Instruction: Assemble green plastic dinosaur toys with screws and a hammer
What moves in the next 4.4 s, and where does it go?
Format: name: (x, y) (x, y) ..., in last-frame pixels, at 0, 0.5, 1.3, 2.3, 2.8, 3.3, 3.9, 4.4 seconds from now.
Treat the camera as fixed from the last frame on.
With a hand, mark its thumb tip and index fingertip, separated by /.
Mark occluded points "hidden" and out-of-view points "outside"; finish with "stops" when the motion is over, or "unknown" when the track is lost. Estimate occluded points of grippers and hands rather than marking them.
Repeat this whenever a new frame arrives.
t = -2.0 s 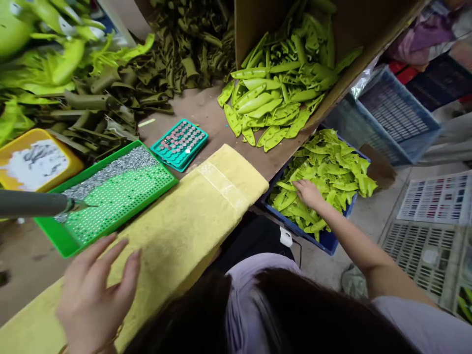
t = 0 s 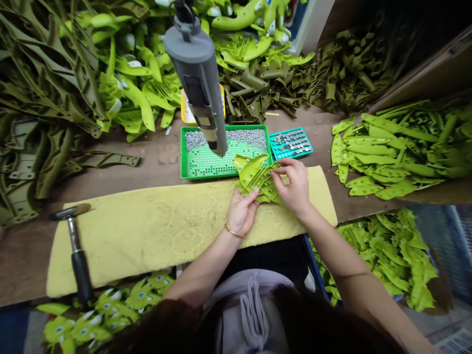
lime green hollow dinosaur body half: (262, 182) (268, 186) (255, 211) (251, 201) (260, 200) (271, 198) stops
left hand: (260, 190)/(249, 178) (261, 192)/(251, 184) (267, 200)/(268, 185) (72, 177)/(95, 167) unknown
right hand: (274, 172)/(275, 173) (286, 179)/(287, 167) (259, 240)/(254, 228) (260, 217)/(254, 216) (255, 221)/(251, 220) (269, 219)/(260, 216) (273, 210)/(269, 207) (278, 206)/(276, 204)

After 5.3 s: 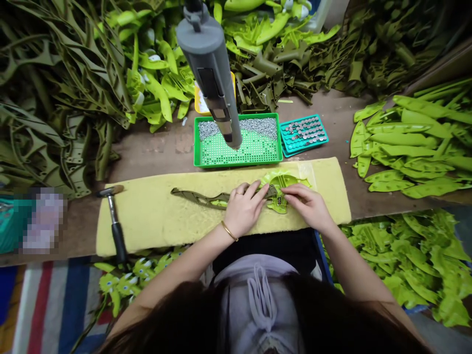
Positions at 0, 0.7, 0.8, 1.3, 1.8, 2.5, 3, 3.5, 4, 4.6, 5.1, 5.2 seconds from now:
lime green hollow dinosaur body half: (279, 187) (278, 188) (278, 188) (273, 188) (271, 188) (268, 188) (278, 185) (277, 186) (275, 186) stops
long olive openwork plastic strip: (218, 201) (218, 200) (217, 200) (212, 199) (216, 194) (221, 188) (223, 190) (221, 191) (217, 194) (212, 191) stops
left hand: (264, 200)/(268, 185) (264, 201)/(268, 186) (264, 201)/(268, 186) (265, 200)/(268, 186) (245, 200)/(246, 188) (239, 201)/(233, 194) (270, 199)/(269, 192) (273, 208)/(273, 193) (270, 207)/(270, 195) (270, 204)/(268, 199) (269, 197)/(267, 199) (271, 196)/(268, 198)
right hand: (285, 196)/(279, 193) (284, 197)/(281, 195) (284, 197)/(280, 196) (282, 191)/(276, 185) (276, 189)/(272, 186) (273, 189)/(270, 185) (273, 205)/(272, 196) (277, 204)/(277, 204) (275, 203)/(276, 205) (281, 200)/(276, 197) (278, 208)/(274, 203) (278, 207)/(273, 204)

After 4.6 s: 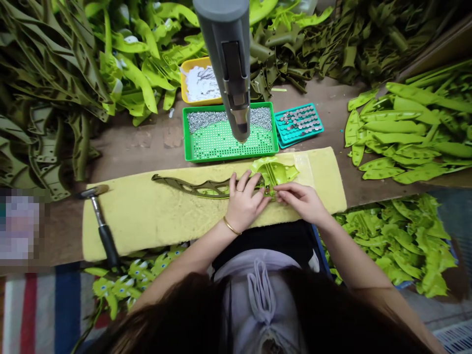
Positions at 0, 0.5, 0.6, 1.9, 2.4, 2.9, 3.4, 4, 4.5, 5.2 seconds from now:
long olive openwork plastic strip: (206, 187) (206, 187) (206, 187) (201, 182) (197, 183) (200, 183) (199, 193) (199, 193) (194, 188) (196, 185)
lime green dinosaur shell with painted face: hidden hidden hidden hidden hidden hidden (290, 149) (250, 180) stops
left hand: (267, 197)/(265, 193) (267, 190)/(264, 192) (268, 189)/(265, 191) (258, 188)/(257, 191) (246, 188)/(254, 187) (250, 191)/(256, 189) (241, 165)/(269, 159) (172, 182)/(201, 178) (195, 189)/(196, 194) (189, 201)/(183, 202)
right hand: (279, 192)/(273, 190) (275, 200)/(271, 196) (275, 200)/(270, 197) (267, 199)/(268, 197) unknown

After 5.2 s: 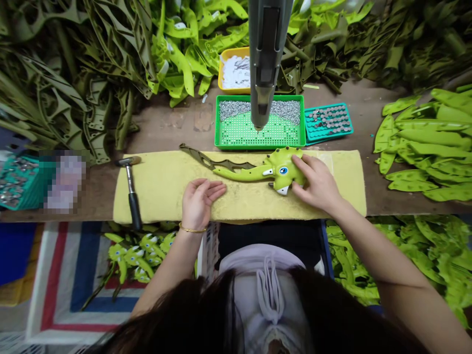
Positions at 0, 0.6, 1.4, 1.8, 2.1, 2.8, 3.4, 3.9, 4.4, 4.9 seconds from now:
long olive openwork plastic strip: (225, 164) (219, 160) (212, 181) (211, 181) (217, 176) (215, 160) (212, 143) (209, 164) (233, 152) (241, 164)
lime green dinosaur shell with painted face: (273, 170) (273, 168) (277, 151) (275, 148) (280, 162) (285, 158) (305, 154) (281, 175) (287, 175) (308, 174)
left hand: (213, 181)/(206, 182) (235, 161)/(232, 164) (278, 158)/(263, 154) (276, 154)/(261, 155) (282, 168)/(269, 156) (256, 166)/(258, 152) (260, 161)/(268, 148) (219, 183)/(236, 180) (303, 185)/(300, 157) (309, 187)/(308, 164)
right hand: (295, 182)/(291, 157) (301, 172)/(298, 158) (293, 187)/(292, 176) (289, 186)/(289, 175) (318, 156)/(309, 162) (332, 166)/(324, 158) (277, 165)/(270, 152) (377, 38)/(385, 44) (410, 76)/(401, 88) (333, 159)/(332, 154)

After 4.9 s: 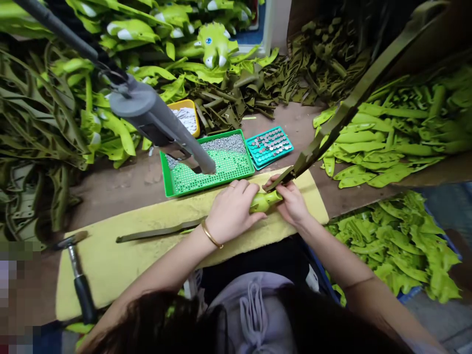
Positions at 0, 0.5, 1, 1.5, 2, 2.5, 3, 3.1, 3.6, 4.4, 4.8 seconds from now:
long olive openwork plastic strip: (170, 231) (168, 227) (164, 224) (152, 220) (148, 223) (139, 242) (135, 247) (136, 244) (133, 245) (142, 238) (150, 224)
lime green dinosaur shell with painted face: (260, 203) (258, 199) (255, 198) (247, 199) (246, 194) (244, 194) (238, 201) (236, 202) (238, 200) (247, 226) (225, 221)
long olive openwork plastic strip: (343, 113) (351, 149) (344, 151) (329, 143) (310, 136) (299, 123) (295, 124) (296, 121) (300, 120) (317, 118) (290, 160)
small olive plastic grip piece: hidden hidden hidden hidden (285, 101) (297, 176) (274, 183) (267, 179) (265, 180) (263, 195) (260, 191)
left hand: (264, 215)/(257, 193) (264, 214)/(255, 192) (260, 213)/(253, 191) (249, 207)/(250, 191) (251, 203)/(253, 186) (253, 199)/(250, 181) (254, 199)/(250, 178) (255, 199)/(250, 179) (253, 204)/(251, 184) (263, 208)/(258, 182) (262, 200)/(262, 187)
right hand: (275, 184)/(275, 179) (280, 188)/(272, 186) (278, 191)/(269, 187) (295, 116)/(292, 110) (285, 108)/(287, 114) (302, 182)/(302, 168) (275, 192)/(277, 189) (261, 192)/(266, 189) (255, 193)/(264, 179) (265, 185)/(260, 187) (349, 135)/(350, 132)

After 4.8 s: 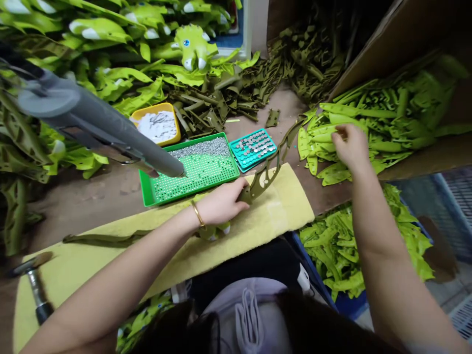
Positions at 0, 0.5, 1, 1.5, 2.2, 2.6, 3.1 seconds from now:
long olive openwork plastic strip: (122, 240) (123, 241) (137, 251) (119, 247) (117, 260) (119, 256) (110, 244)
lime green dinosaur shell with painted face: (209, 229) (198, 213) (199, 218) (187, 217) (188, 219) (201, 230) (178, 230)
long olive openwork plastic strip: (273, 162) (273, 163) (274, 157) (268, 155) (269, 150) (265, 157) (259, 185)
small lime green plastic cover: hidden (354, 126) (270, 169) (264, 167) (264, 165) (262, 172) (253, 194)
left hand: (247, 204)/(247, 191) (255, 194)/(251, 192) (256, 194)/(255, 166) (248, 196)/(249, 169) (247, 198)/(244, 170) (255, 199)/(257, 186) (242, 213)/(243, 206)
right hand: (328, 136)/(329, 133) (348, 128)/(351, 113) (283, 158)/(263, 159) (255, 178)/(255, 173) (253, 181)/(255, 172) (298, 145)/(292, 142) (294, 160)/(293, 142)

